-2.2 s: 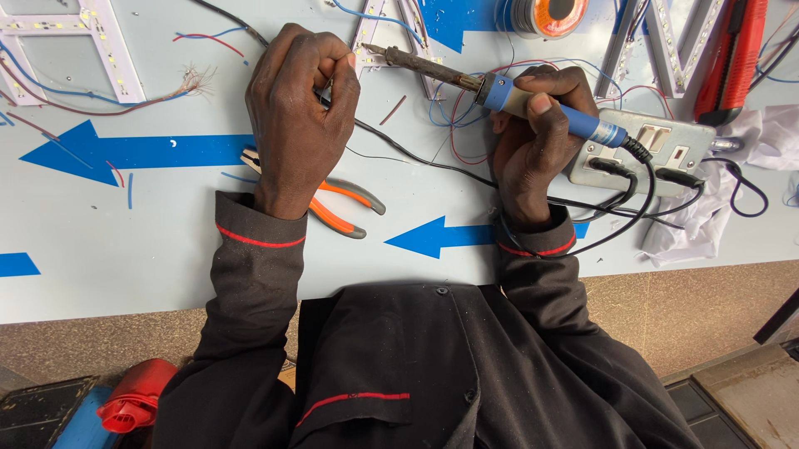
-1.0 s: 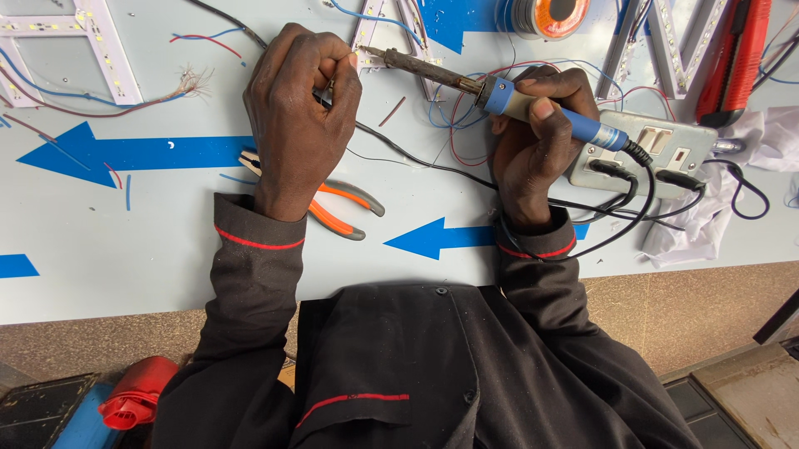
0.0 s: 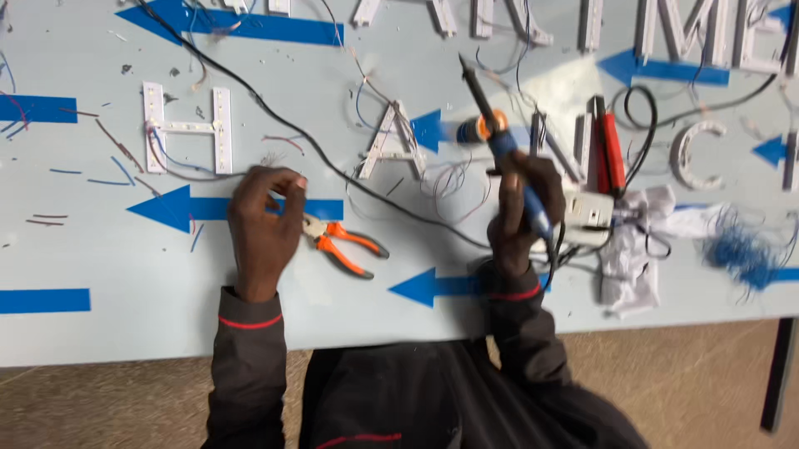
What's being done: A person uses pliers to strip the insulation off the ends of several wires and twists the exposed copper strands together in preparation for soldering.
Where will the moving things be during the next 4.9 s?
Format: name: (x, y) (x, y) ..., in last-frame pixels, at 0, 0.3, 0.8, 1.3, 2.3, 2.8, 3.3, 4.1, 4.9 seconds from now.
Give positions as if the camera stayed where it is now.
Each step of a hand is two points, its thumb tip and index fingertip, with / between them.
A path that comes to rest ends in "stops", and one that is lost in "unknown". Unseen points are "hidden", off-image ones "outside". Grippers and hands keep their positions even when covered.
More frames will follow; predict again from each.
blue-handled soldering iron: (503, 146) (468, 147) (452, 169) (421, 135) (398, 121) (393, 128) (393, 132) (443, 122) (489, 200)
left hand: (298, 182)/(300, 183) (240, 162)/(245, 154) (294, 132)/(294, 132) (368, 169)/(374, 169) (376, 168)/(375, 171) (378, 173)/(381, 175) (380, 178)/(385, 185) (396, 189)/(404, 195) (385, 152)/(391, 154)
right hand: (508, 175)/(509, 156) (480, 174)/(476, 151) (459, 201)/(458, 178) (408, 185)/(398, 177) (389, 169)/(381, 161) (389, 176)/(381, 168) (387, 182)/(383, 169) (435, 170)/(428, 159) (505, 223)/(503, 201)

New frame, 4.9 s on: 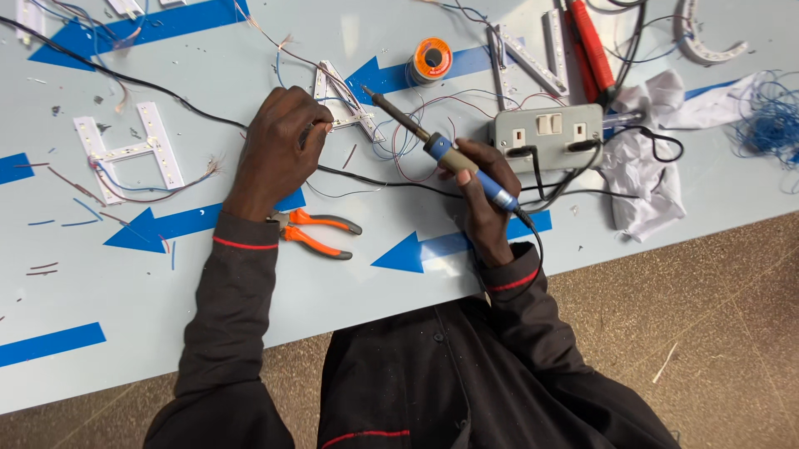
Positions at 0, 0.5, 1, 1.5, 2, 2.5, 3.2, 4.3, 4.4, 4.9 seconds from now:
blue-handled soldering iron: (442, 150) (420, 162) (426, 166) (423, 168) (421, 167) (422, 166) (424, 167) (427, 166) stops
right hand: (462, 171)/(460, 146) (439, 182)/(437, 167) (446, 183)/(443, 172) (442, 185)/(440, 173) (440, 184)/(438, 172) (442, 184)/(440, 173) (446, 184)/(443, 171) (448, 184)/(448, 170) stops

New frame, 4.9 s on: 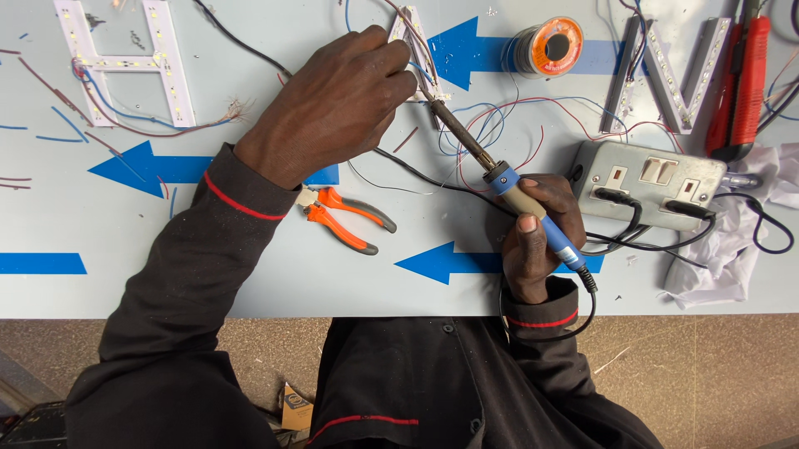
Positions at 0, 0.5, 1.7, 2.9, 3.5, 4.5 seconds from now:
blue-handled soldering iron: (504, 180) (524, 159) (407, 23) (417, 20) (426, 26) (417, 21)
left hand: (397, 92)/(398, 95) (321, 85)/(338, 84) (348, 100)/(352, 100) (292, 83)/(283, 86) (360, 103)/(364, 102) (367, 97)/(374, 100)
right hand: (528, 218)/(527, 191) (538, 228)/(551, 178) (372, 101)/(373, 111) (382, 98)/(386, 114) (385, 105)/(389, 117) (386, 106)/(385, 109)

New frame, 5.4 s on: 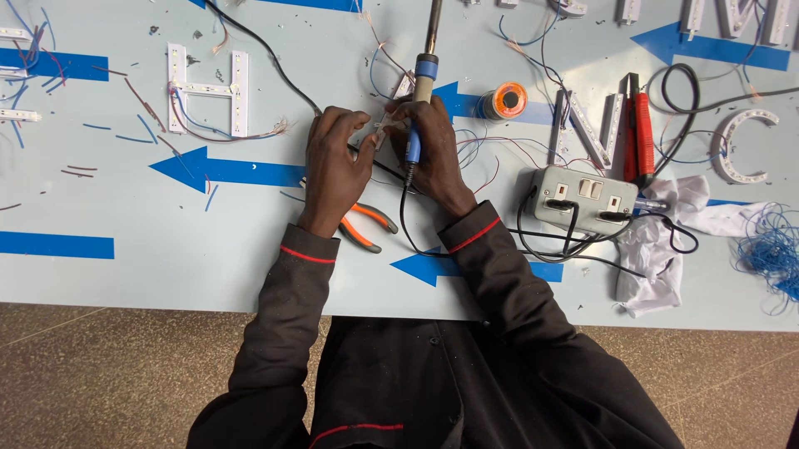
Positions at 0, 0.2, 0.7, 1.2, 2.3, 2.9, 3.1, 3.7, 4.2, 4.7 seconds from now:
blue-handled soldering iron: (426, 71) (466, 55) outside (480, 78) (482, 108) stops
left hand: (369, 136)/(369, 123) (384, 134)/(385, 134) (410, 121)/(419, 115) (391, 127)/(392, 119) stops
right hand: (393, 125)/(399, 121) (433, 113)/(429, 119) (521, 94)/(503, 19) (512, 94)/(496, 76) (517, 107)/(499, 104) (512, 110)/(496, 107) (512, 110)/(495, 107) (518, 112)/(500, 107) (521, 107)/(503, 104) (521, 107)/(501, 100)

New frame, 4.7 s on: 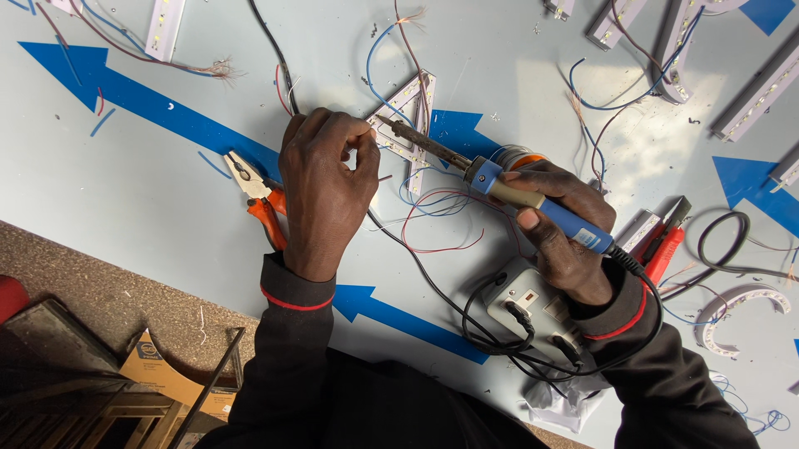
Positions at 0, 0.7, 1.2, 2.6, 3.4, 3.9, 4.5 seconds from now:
blue-handled soldering iron: (486, 176) (486, 169) (497, 170) (376, 215) (254, 184) (276, 192) (558, 149)
short red wire piece: (278, 91) (278, 91) (278, 91) hidden (280, 176) (302, 191) hidden
left hand: (370, 134)/(372, 130) (368, 143)/(363, 132) (368, 142)/(371, 134) (292, 102)/(286, 110) (205, 237)/(239, 226) (256, 250)/(267, 246) (233, 239)/(255, 245)
right hand: (531, 208)/(515, 181) (529, 200)/(515, 174) (538, 197)/(521, 167) (377, 286)/(393, 214) (259, 248)/(239, 249) (278, 254)/(261, 255) (462, 195)/(462, 182)

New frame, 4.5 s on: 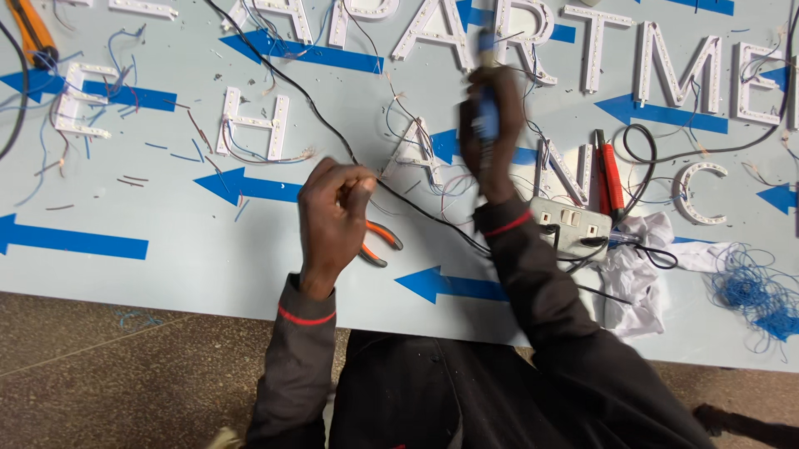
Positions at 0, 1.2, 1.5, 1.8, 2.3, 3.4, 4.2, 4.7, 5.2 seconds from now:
blue-handled soldering iron: (487, 56) (419, 128) (508, 92) (473, 119) (497, 175) (479, 198) (481, 203) (484, 199) (493, 194)
short red wire piece: hidden (406, 175) (392, 175) (376, 174) hidden hidden hidden hidden hidden
left hand: (367, 172)/(376, 178) (397, 160)/(399, 160) (385, 180)/(382, 183) (371, 159)/(365, 161) (413, 150)/(418, 154) (412, 152)/(416, 156) (412, 150)/(413, 156) (411, 152)/(412, 157) (408, 158)/(412, 158)
right hand: (463, 97)/(461, 94) (416, 167)/(420, 164) (489, 130)/(494, 127) (465, 159)/(463, 159) (495, 216)/(502, 182) (501, 217)/(494, 206) (501, 221)/(494, 212) (506, 220)/(497, 208) (513, 221)/(508, 202)

